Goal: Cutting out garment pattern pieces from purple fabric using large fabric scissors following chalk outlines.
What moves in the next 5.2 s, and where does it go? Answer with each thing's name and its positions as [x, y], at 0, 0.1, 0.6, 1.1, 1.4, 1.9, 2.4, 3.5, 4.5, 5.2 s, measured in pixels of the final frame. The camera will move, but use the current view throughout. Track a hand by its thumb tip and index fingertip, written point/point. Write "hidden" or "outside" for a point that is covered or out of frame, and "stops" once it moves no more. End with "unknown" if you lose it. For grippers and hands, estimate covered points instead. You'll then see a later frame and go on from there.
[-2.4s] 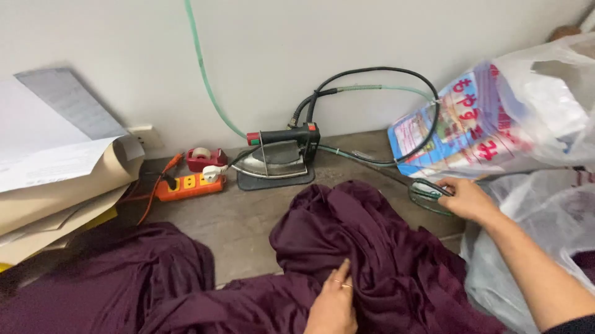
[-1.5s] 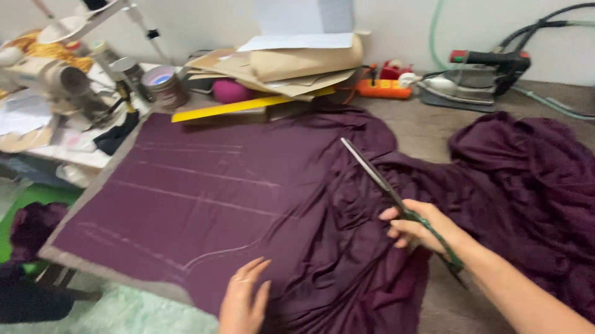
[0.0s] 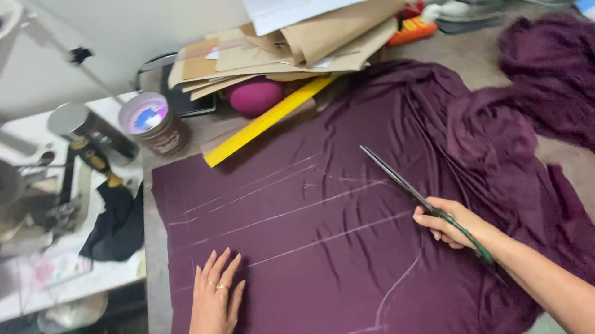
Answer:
large green-handled fabric scissors: [430, 209] [426, 228] [454, 333] outside outside outside outside outside outside outside
left hand: [241, 284]/[238, 257] [240, 285]/[240, 258] [279, 309]/[288, 284] outside/[385, 300] [364, 323]/[384, 290] [360, 314]/[386, 283] [359, 314]/[387, 280] [360, 318]/[386, 280] stops
right hand: [415, 217]/[419, 218] [412, 236]/[417, 239] [434, 333]/outside outside outside outside outside outside outside outside

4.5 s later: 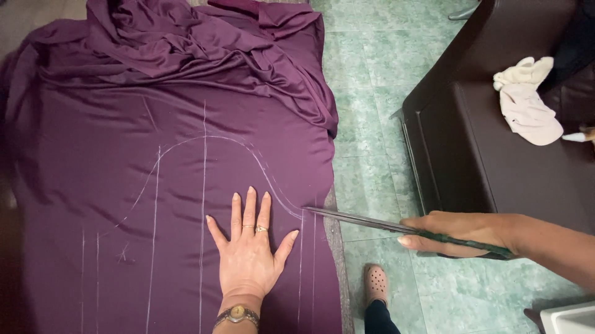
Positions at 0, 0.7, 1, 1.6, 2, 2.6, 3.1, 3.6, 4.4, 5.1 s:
large green-handled fabric scissors: [407, 230] [404, 234] [403, 236] [396, 251] [393, 261] [388, 265] [386, 272] [372, 276] [351, 280] [333, 271]
right hand: [404, 239]/[399, 226] [395, 245]/[422, 250] [395, 247]/[410, 256] [379, 259]/[395, 276] [373, 264]/[402, 279] [372, 270]/[370, 277] [365, 273]/[376, 294] [350, 273]/[377, 295] [328, 271]/[344, 302] [308, 257]/[318, 267]

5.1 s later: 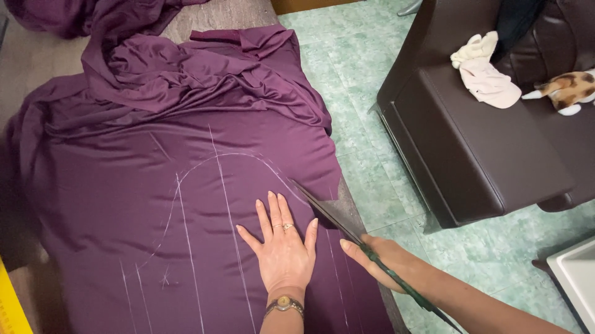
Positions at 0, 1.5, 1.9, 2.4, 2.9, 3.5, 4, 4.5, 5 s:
large green-handled fabric scissors: [365, 249] [343, 228] [339, 225] [340, 209] [336, 208] [339, 182] [343, 175] [339, 164] [332, 160]
right hand: [342, 240]/[350, 251] [322, 217]/[343, 248] [317, 213]/[329, 241] [314, 198]/[336, 230] [316, 205]/[339, 226] [315, 178]/[332, 203] [321, 174]/[351, 192] [315, 168]/[344, 182] [312, 161]/[342, 175]

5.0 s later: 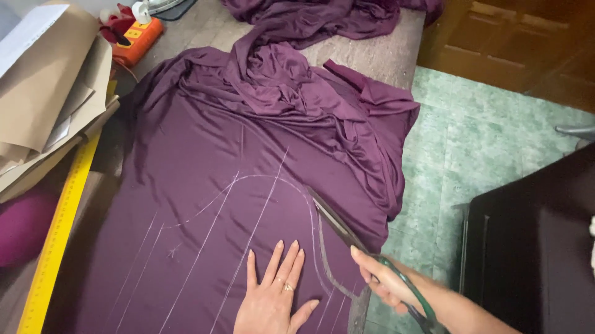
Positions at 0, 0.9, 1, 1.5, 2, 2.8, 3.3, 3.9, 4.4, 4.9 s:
large green-handled fabric scissors: [370, 256] [367, 236] [368, 235] [371, 223] [365, 211] [354, 191] [358, 190] [350, 175] [349, 167] [338, 159]
left hand: [318, 300]/[301, 251] [294, 207]/[284, 177] [293, 207]/[283, 177] [293, 206]/[276, 176] [292, 206]/[275, 176] [287, 204]/[273, 180] stops
right hand: [350, 244]/[371, 277] [350, 235]/[368, 253] [351, 231]/[370, 254] [353, 224]/[376, 242] [348, 208]/[361, 213] [336, 191]/[343, 211] [342, 196]/[368, 199] [335, 178]/[351, 175] [336, 171]/[344, 176] [324, 168]/[344, 163]

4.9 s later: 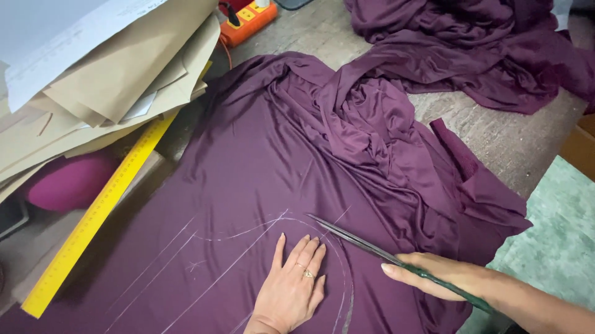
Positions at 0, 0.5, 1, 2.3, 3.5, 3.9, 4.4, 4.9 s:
large green-handled fabric scissors: [403, 265] [406, 254] [396, 237] [372, 204] [347, 189] [347, 186] [334, 185] [326, 192]
left hand: [326, 279]/[324, 246] [317, 276]/[312, 242] [282, 279]/[269, 245] [281, 279]/[267, 244] [279, 282]/[267, 248] [279, 281]/[267, 248] [280, 282]/[267, 248] [210, 279]/[174, 250]
right hand: [382, 267]/[408, 274] [386, 260]/[413, 263] [381, 248]/[404, 254] [366, 218]/[386, 215] [342, 205]/[361, 200] [343, 202]/[360, 192] [332, 202]/[351, 196] [324, 207]/[341, 195]

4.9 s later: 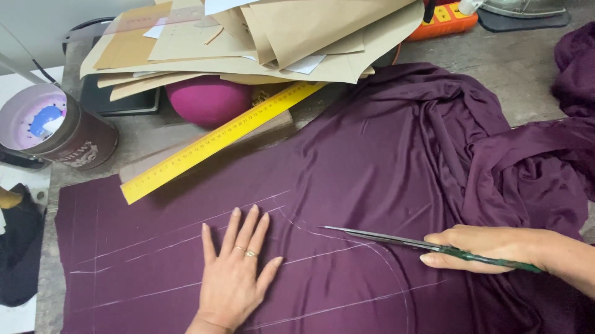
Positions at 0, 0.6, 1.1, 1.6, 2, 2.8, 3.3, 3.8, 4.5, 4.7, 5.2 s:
large green-handled fabric scissors: [435, 248] [423, 254] [418, 264] [406, 271] [405, 278] [359, 297] [350, 301] [349, 303] [329, 298] [323, 295] [298, 280]
left hand: [281, 259]/[266, 215] [278, 266]/[276, 225] [277, 265]/[275, 224] [275, 266]/[273, 225] [275, 264]/[271, 223] [270, 265]/[264, 225] [268, 266]/[261, 224] [267, 267]/[258, 226] [267, 267]/[255, 224] [270, 266]/[255, 223] [270, 261]/[252, 220]
right hand: [424, 261]/[451, 262] [409, 266]/[433, 271] [404, 275]/[432, 280] [389, 279]/[417, 288] [387, 286]/[418, 293] [384, 297]/[345, 297] [328, 294]/[355, 318] [327, 297]/[352, 324] [307, 288]/[333, 321] [309, 297]/[319, 322] [275, 259]/[283, 291]

